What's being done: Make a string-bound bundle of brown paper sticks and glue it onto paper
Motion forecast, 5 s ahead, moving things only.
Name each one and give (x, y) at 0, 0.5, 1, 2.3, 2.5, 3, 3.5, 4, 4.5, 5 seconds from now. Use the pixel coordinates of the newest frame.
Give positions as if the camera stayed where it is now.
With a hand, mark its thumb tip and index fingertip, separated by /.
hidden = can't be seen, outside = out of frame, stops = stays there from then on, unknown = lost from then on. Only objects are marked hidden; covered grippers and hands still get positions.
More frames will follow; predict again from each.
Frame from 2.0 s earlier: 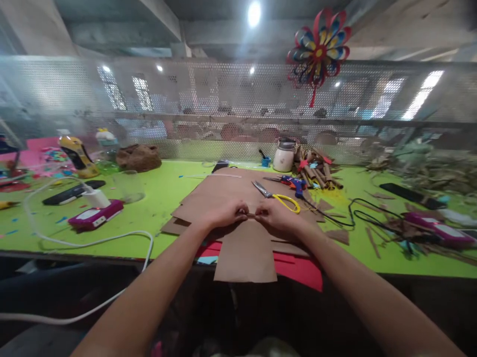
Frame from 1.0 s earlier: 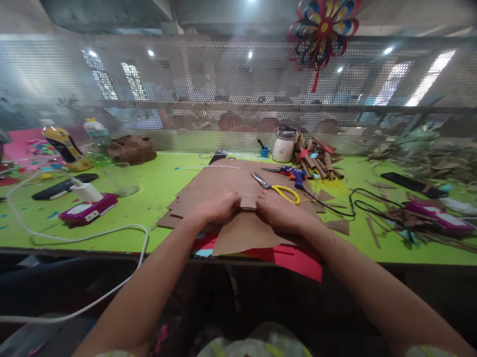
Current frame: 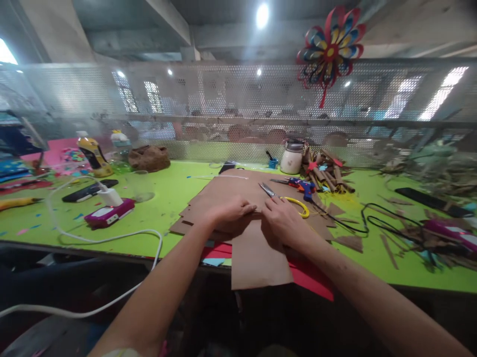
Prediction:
pleated brown paper sheet: (259, 251) (261, 250) (268, 253) (232, 180) (242, 190) (238, 224) (243, 232) stops
scissors with red and yellow handles: (282, 200) (282, 200) (282, 200) (277, 201) (276, 202) (279, 201) (274, 201) (268, 200) (269, 186) (267, 182)
white hot glue stick: (233, 178) (233, 178) (233, 178) (233, 178) (233, 178) (233, 178) (233, 178) (233, 178) (246, 152) (254, 165)
left hand: (256, 208)/(247, 219) (260, 211)/(259, 219) (261, 213)/(263, 217) (217, 183)/(212, 181) (230, 181)/(228, 183) (242, 209)/(242, 202) (220, 167)/(219, 167) (211, 172)/(210, 171) (234, 157)/(234, 161) (250, 163)/(253, 167)
right hand: (268, 215)/(266, 216) (269, 212)/(260, 205) (267, 208)/(269, 217) (281, 207)/(282, 205) (283, 213)/(280, 203) (279, 206)/(282, 201) unknown

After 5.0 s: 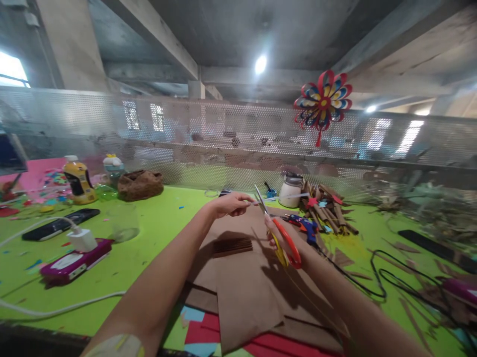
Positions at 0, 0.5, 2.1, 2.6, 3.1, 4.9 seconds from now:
scissors with red and yellow handles: (274, 230) (278, 232) (280, 244) (280, 253) (278, 253) (292, 255)
white hot glue stick: (257, 203) (259, 205) (270, 219) (270, 219) hidden (334, 218)
left hand: (255, 205)/(257, 207) (255, 207)/(260, 207) (244, 206)/(244, 210) (267, 212)/(264, 209) (268, 199)/(265, 194) (307, 212)/(305, 218)
right hand: (264, 219)/(269, 230) (267, 221)/(269, 232) (272, 242)/(278, 243) (281, 258)/(280, 253) (282, 262)/(277, 254) (326, 220)/(325, 223)

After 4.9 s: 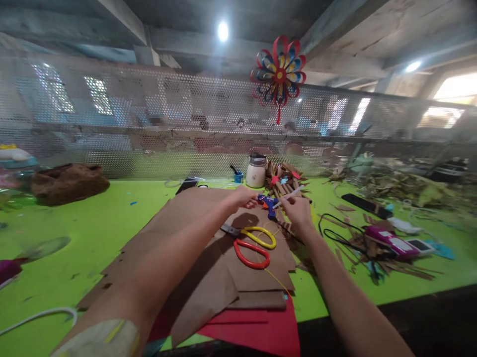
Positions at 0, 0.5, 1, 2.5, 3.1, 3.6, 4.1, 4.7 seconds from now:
white hot glue stick: (289, 195) (301, 195) (298, 193) (313, 190) (328, 196) (329, 196) (323, 191) (319, 191)
blue hot glue gun: (269, 204) (266, 201) hidden (274, 183) (283, 180) stops
left hand: (263, 194)/(263, 199) (278, 205)/(271, 204) unknown
right hand: (280, 199)/(280, 201) (288, 188)/(287, 194) (292, 186)/(291, 190) (301, 182)/(301, 184) (310, 183)/(311, 187) (312, 183)/(312, 187) (316, 180)/(314, 187) (321, 179)/(311, 186)

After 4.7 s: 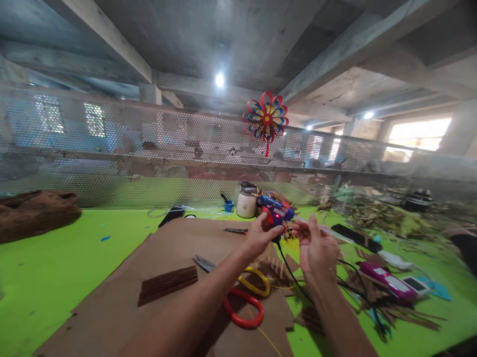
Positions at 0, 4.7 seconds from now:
white hot glue stick: (313, 227) (269, 246)
blue hot glue gun: (277, 212) (259, 233)
left hand: (287, 228)/(282, 219) (183, 295)/(189, 291)
right hand: (314, 217)/(304, 222) (261, 238)/(261, 230)

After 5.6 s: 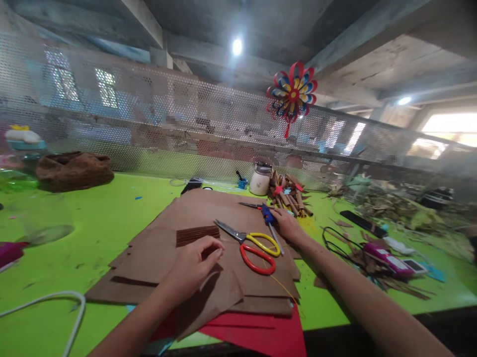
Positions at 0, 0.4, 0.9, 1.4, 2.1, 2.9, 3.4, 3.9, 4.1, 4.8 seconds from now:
pleated brown paper sheet: (212, 288) (212, 288) (212, 275) (211, 273) (217, 283) (232, 299) (219, 303) (227, 298) (230, 303) (268, 294)
blue hot glue gun: (267, 213) (269, 215) (276, 221) stops
left hand: (222, 251)/(224, 255) (221, 251)/(224, 256) (199, 245)/(195, 252) (197, 236)/(197, 226) (217, 233)/(215, 236) (225, 241)/(224, 255) (230, 250)/(231, 257) (234, 252)/(234, 256) (234, 251)/(228, 259) (235, 254)/(235, 262)
right hand: (276, 222)/(268, 211) (280, 220)/(271, 215) (235, 244)/(237, 248) (238, 253)/(229, 252) (234, 234)/(230, 216) (235, 245)/(226, 244) (233, 249)/(227, 249) (239, 246)/(240, 253) (240, 247)/(241, 253) (241, 249)/(235, 249)

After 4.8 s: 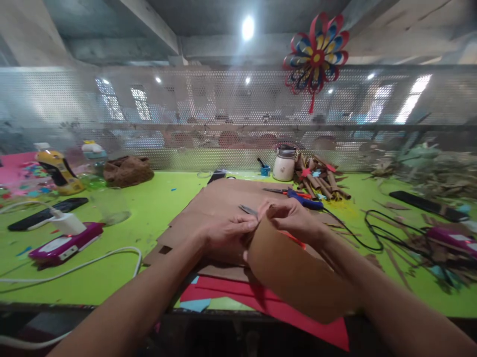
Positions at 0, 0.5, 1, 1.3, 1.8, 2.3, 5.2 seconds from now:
pleated brown paper sheet: (294, 268) (255, 279) (253, 272) (250, 275) (245, 280) (240, 277) (254, 267)
scissors with red and yellow handles: (272, 223) (272, 223) (272, 223) (272, 223) (272, 223) (274, 227) (237, 199)
left hand: (258, 229)/(259, 238) (255, 221)/(256, 226) (250, 231)/(254, 236) (244, 233)/(241, 241) (243, 237)/(243, 240) (240, 237)/(241, 238) (246, 239)/(240, 239)
right hand: (263, 224)/(258, 225) (255, 230)/(248, 229) (258, 232)/(254, 233) (257, 234)/(253, 236) (260, 232)/(265, 232) (283, 238)/(273, 223) (266, 238)/(270, 242)

